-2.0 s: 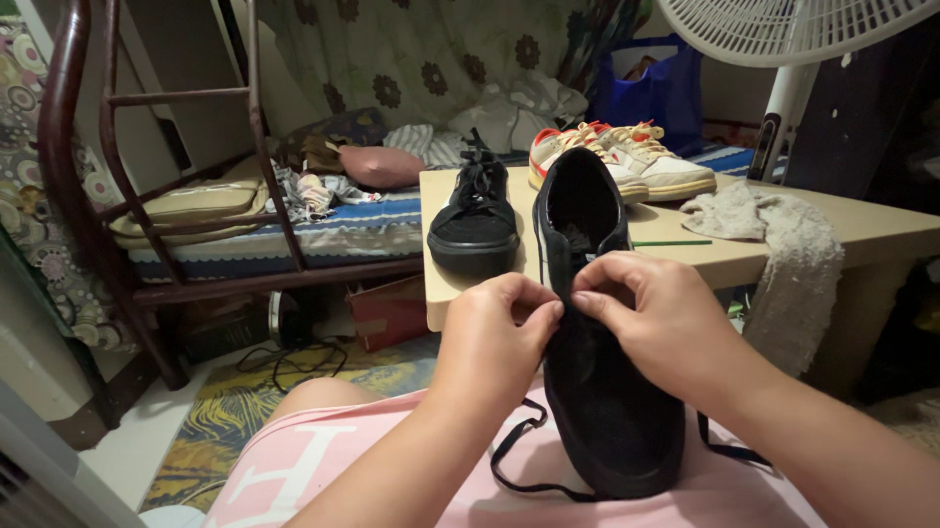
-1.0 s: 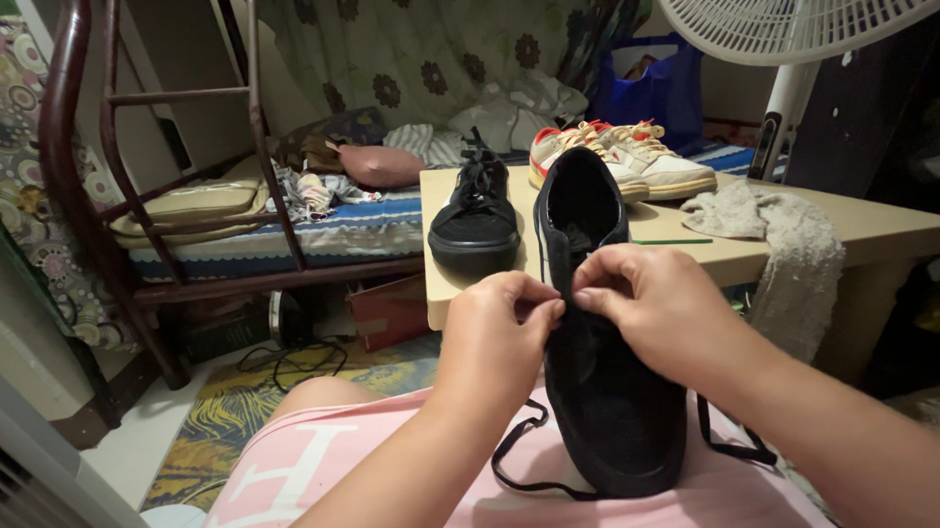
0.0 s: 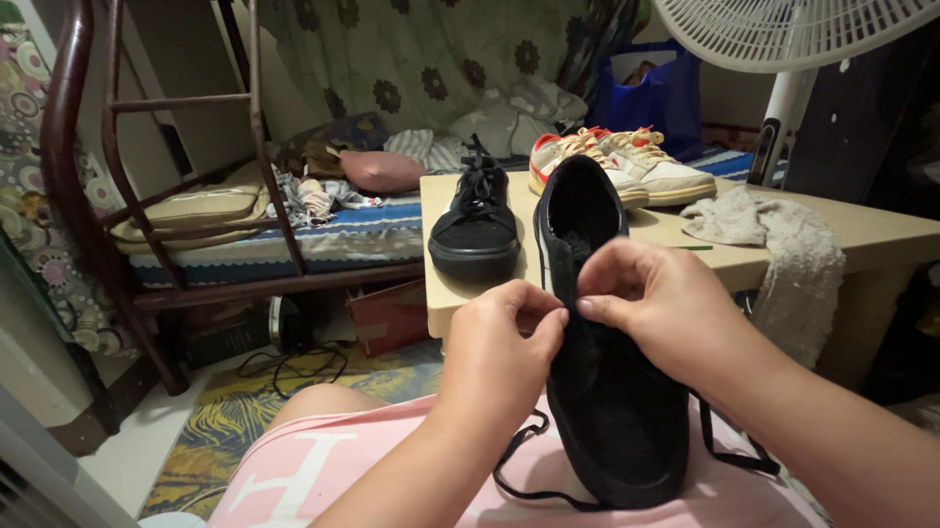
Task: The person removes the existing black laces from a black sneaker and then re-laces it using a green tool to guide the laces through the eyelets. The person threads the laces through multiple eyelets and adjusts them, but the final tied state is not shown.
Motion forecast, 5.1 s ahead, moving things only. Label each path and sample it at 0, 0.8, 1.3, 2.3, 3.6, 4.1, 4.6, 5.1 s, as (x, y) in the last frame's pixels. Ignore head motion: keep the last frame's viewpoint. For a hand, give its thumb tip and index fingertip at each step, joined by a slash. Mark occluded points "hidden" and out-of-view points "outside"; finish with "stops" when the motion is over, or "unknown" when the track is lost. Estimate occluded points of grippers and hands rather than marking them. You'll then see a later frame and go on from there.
black sneaker with white stripe: (602, 345) (599, 352) (594, 357) (593, 352) (597, 353) (602, 347) (594, 357) (578, 369)
black shoelace: (526, 431) (524, 431) (525, 432) (522, 425) (538, 430) (528, 430) (520, 416) (514, 409)
left hand: (563, 313)/(556, 315) (560, 308)/(546, 331) (551, 318)/(550, 337) (554, 322)/(545, 328) (559, 322)/(546, 328) (567, 309)/(549, 316) (540, 314)/(553, 326) (521, 326)/(536, 332)
right hand: (582, 309)/(587, 294) (567, 309)/(595, 273) (561, 315)/(584, 272) (577, 304)/(594, 267) (582, 306)/(617, 277) (585, 304)/(617, 264) (561, 312)/(597, 270) (540, 323)/(570, 278)

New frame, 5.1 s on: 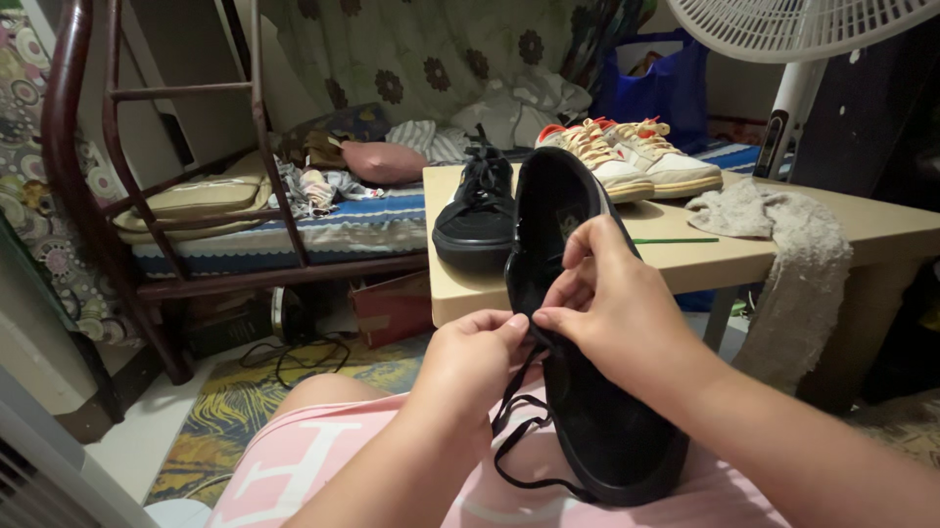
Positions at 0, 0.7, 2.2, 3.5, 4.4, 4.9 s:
black sneaker with white stripe: (580, 359) (575, 373) (592, 348) (599, 344) stops
black shoelace: (515, 399) (524, 407) (519, 397) (521, 414) (524, 422) (529, 413)
left hand: (523, 315)/(537, 322) (527, 314)/(536, 323) (531, 314)/(546, 322) (549, 314)/(538, 316) stops
right hand: (542, 312)/(573, 267) (549, 323)/(540, 309) (545, 306)/(572, 264) (572, 302)/(598, 260) (580, 302)/(609, 265) (576, 299)/(607, 264)

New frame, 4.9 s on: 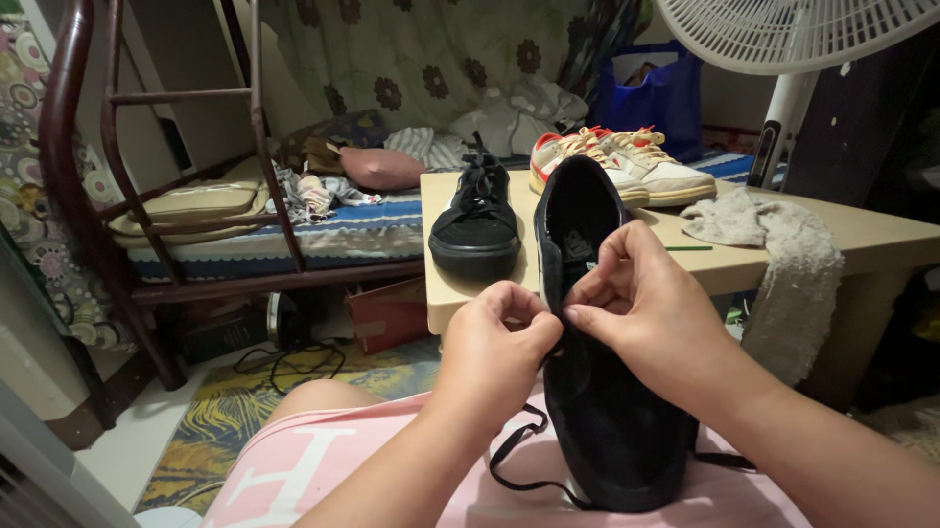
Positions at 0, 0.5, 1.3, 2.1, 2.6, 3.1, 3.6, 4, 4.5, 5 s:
black sneaker with white stripe: (599, 352) (598, 354) (596, 353) (615, 339) stops
black shoelace: (526, 422) (529, 424) (481, 296) (469, 277) (513, 404) (526, 420) (573, 234) (616, 286) (591, 259) (560, 240)
left hand: (552, 321)/(546, 325) (558, 317)/(548, 316) (377, 270)/(364, 266) (357, 241)/(349, 247) (369, 279)/(351, 277) (574, 339)/(570, 335) (557, 141)/(587, 121) (624, 266)/(616, 255) (495, 233)/(495, 220) (436, 174)/(410, 171)
right hand: (573, 310)/(603, 276) (577, 311)/(603, 279) (576, 308)/(594, 269) (649, 274)/(624, 257) (687, 264)/(665, 235) (671, 307)/(660, 292) (633, 348)/(629, 360) (636, 288)/(595, 249) (702, 285)/(686, 291) (698, 305)/(685, 312)

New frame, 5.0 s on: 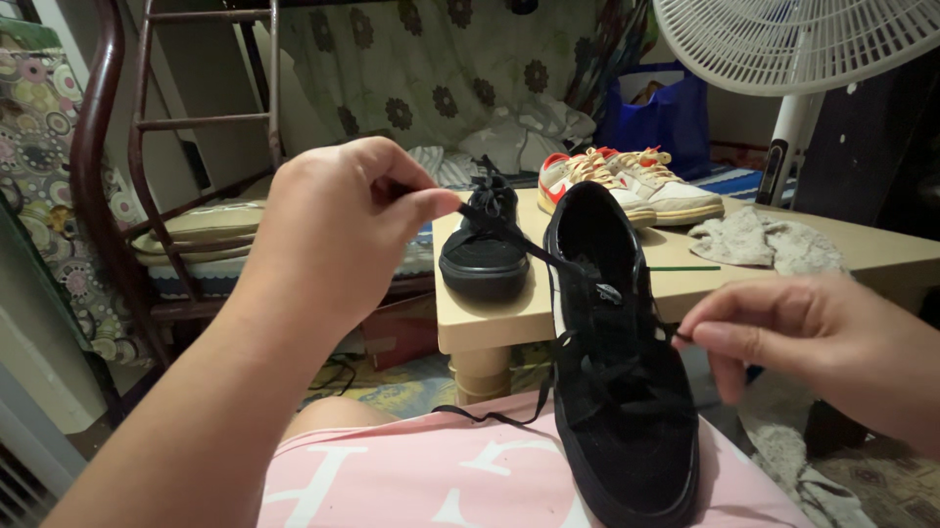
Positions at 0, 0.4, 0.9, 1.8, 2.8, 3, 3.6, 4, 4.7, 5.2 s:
black shoelace: (566, 264) (625, 302) (625, 307) (633, 318) (624, 329) (624, 332) (628, 330) (628, 333) (691, 393) (711, 401)
left hand: (445, 203)/(420, 200) (621, 302)/(611, 293) (616, 312)/(610, 296) (624, 316)/(621, 304) (612, 321)/(608, 283) (609, 319)/(608, 279) (614, 320)/(612, 270) (614, 317)/(626, 266) (565, 283)/(592, 258) (559, 319)/(590, 281)
right hand: (704, 327)/(692, 334) (639, 314)/(620, 294) (645, 338)/(631, 307) (660, 320)/(649, 307) (653, 331)/(643, 331) (645, 335)/(632, 332) (650, 332)/(640, 333) (654, 331)/(637, 336) (669, 327)/(662, 331) (685, 344)/(676, 352)

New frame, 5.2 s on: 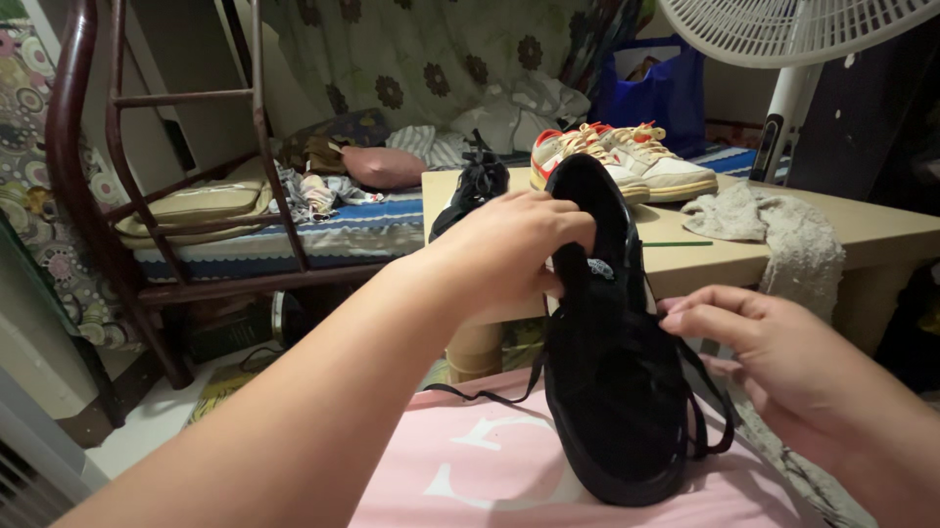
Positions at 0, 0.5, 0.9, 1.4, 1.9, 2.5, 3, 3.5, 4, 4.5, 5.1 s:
black sneaker with white stripe: (607, 334) (627, 326) (596, 438) (585, 447) (563, 438) (575, 432) (583, 446) (585, 451) (581, 443) (583, 447) (576, 442)
black shoelace: (701, 374) (755, 273) (664, 346) (662, 339) (586, 344) (585, 331) (584, 358) (588, 357) (572, 358) stops
left hand: (549, 295)/(581, 255) (576, 316)/(543, 287) (569, 374)/(538, 316) (578, 367)/(575, 363) (550, 341)/(564, 361) (556, 327)/(565, 343) (562, 352)/(571, 362) (580, 350)/(565, 359) (561, 357)/(571, 360) (575, 364)/(576, 368) (567, 356)/(569, 360)
right hand: (676, 318)/(666, 326) (757, 228)/(750, 230) (669, 321)/(664, 329) (662, 309)/(655, 313) (590, 342)/(600, 346) (592, 335)/(603, 337) (585, 361)/(599, 362) (584, 359)/(600, 360) (582, 358)/(597, 362) stops

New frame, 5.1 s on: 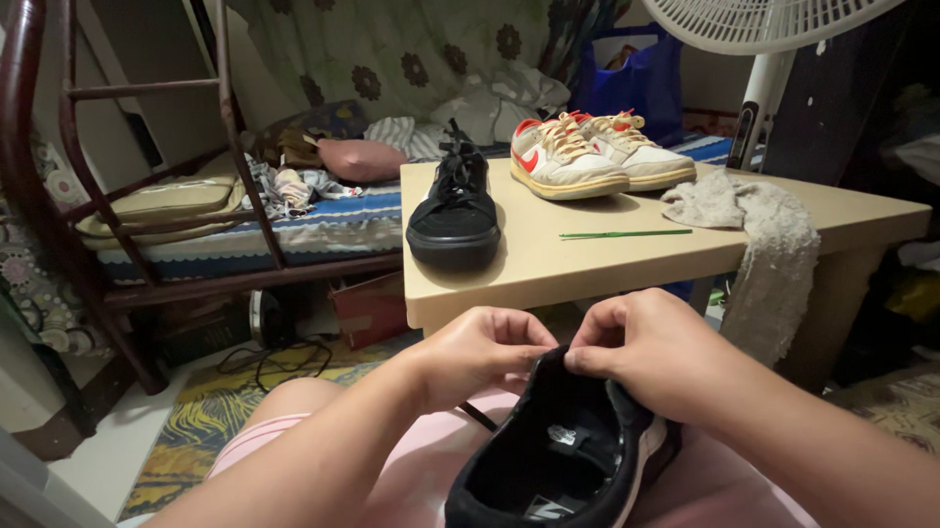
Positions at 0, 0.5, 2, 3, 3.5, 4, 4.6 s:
black sneaker with white stripe: (562, 440) (564, 441) (550, 454) (554, 458) (554, 461) (553, 453) (557, 451)
left hand: (552, 354)/(554, 358) (550, 354)/(555, 357) (531, 372)/(542, 388) (555, 368)/(552, 358) (553, 366)/(545, 360) (532, 365)/(544, 378) (525, 368)/(545, 374)

